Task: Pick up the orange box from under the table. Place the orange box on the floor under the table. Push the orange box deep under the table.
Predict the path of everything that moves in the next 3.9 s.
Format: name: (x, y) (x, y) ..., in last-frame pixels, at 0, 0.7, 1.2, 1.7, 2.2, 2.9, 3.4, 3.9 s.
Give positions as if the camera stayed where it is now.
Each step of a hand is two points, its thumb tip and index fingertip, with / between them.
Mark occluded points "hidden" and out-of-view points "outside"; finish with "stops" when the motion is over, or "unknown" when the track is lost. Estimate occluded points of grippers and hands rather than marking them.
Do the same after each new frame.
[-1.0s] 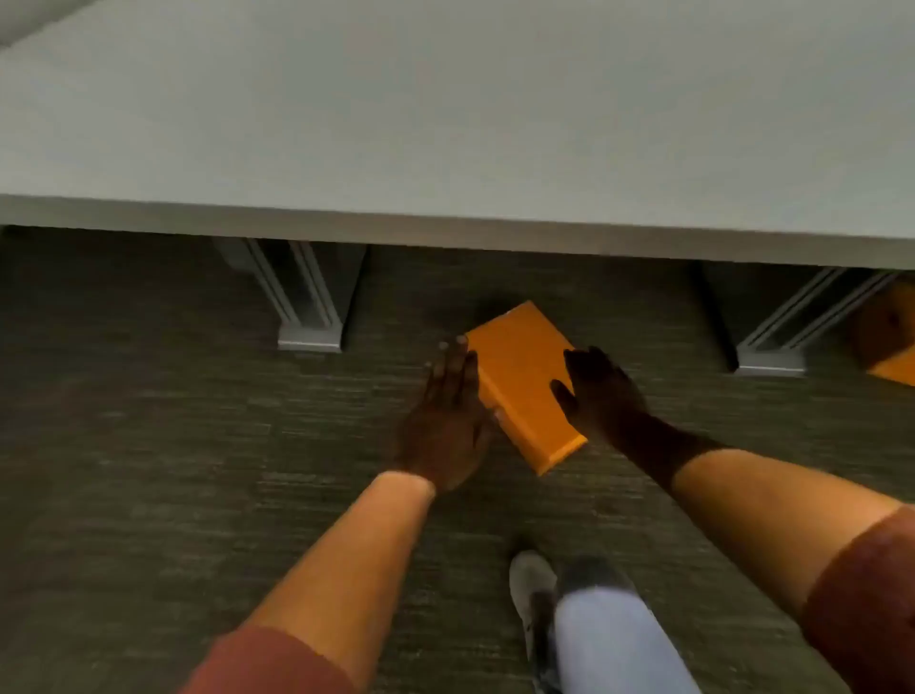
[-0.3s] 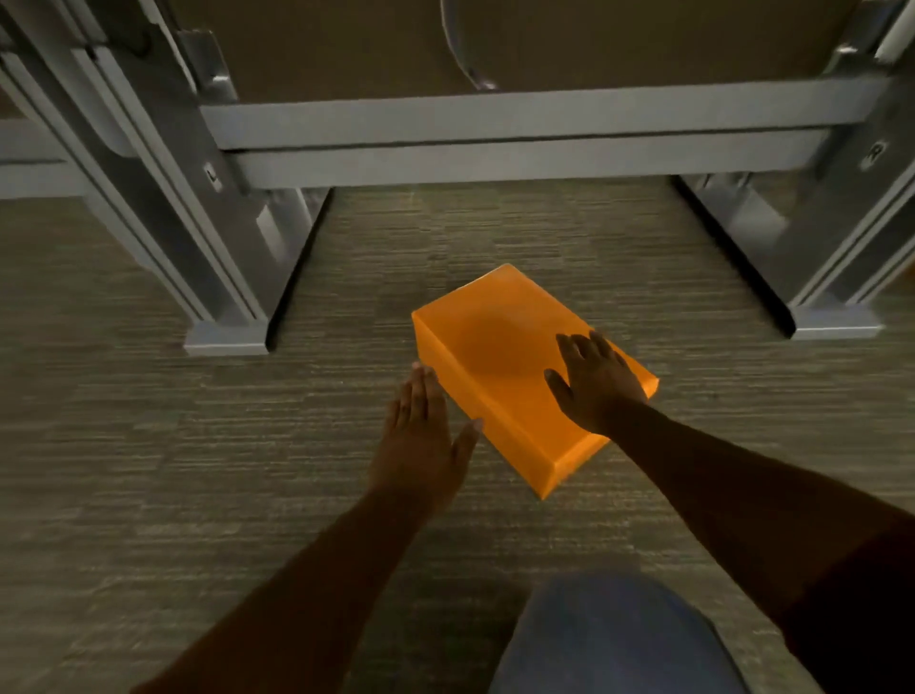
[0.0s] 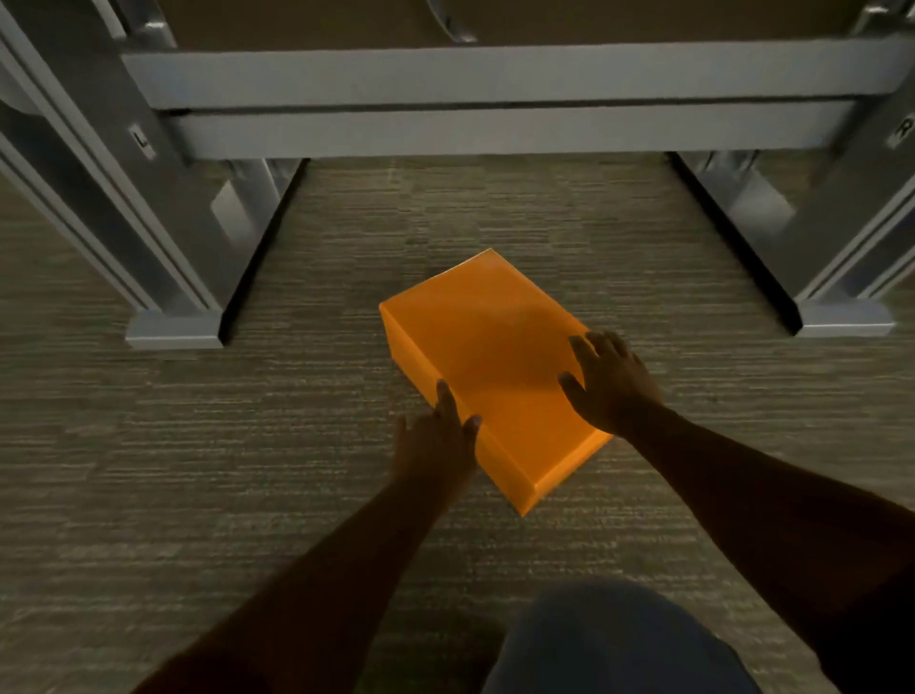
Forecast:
orange box: (500, 375) (507, 372) (438, 350) (316, 334) (290, 353) (276, 370) stops
left hand: (477, 414)/(437, 379) (526, 436)/(493, 454) (399, 408)/(392, 414) (245, 395)/(248, 402) (206, 446)/(219, 434) outside outside (0, 587)/outside
right hand: (562, 373)/(580, 335) (589, 368)/(598, 374) (513, 353)/(518, 358) (395, 349)/(395, 338) (371, 393)/(361, 381) (241, 503)/(232, 403) (78, 575)/(67, 438) (159, 488)/(224, 415)

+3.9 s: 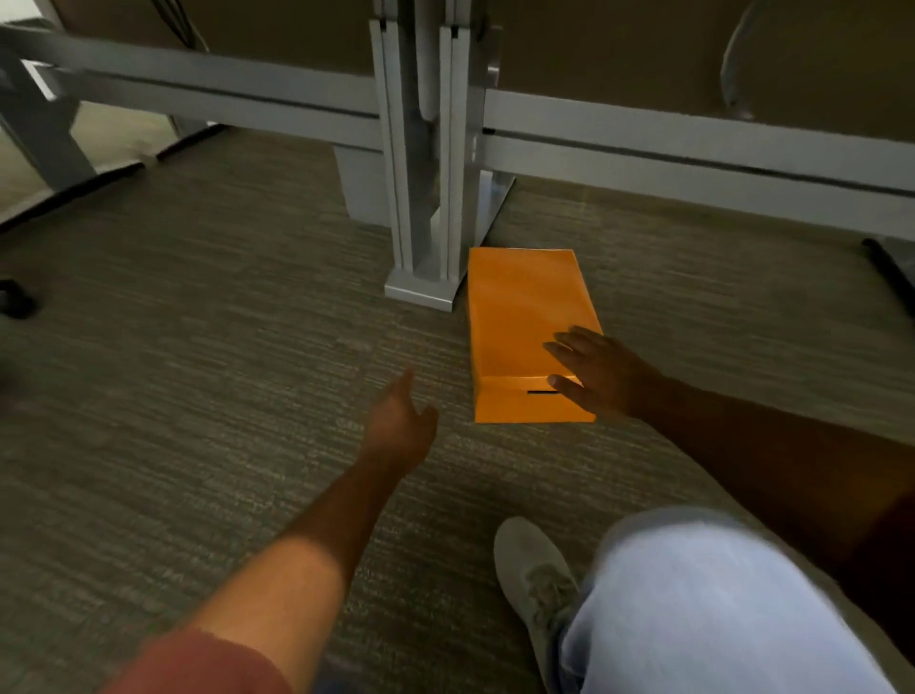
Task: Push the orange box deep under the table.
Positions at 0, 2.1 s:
orange box: (530, 332) (508, 286)
left hand: (435, 407)/(409, 368) (438, 314)/(441, 318)
right hand: (549, 376)/(551, 348) (541, 325)/(546, 323)

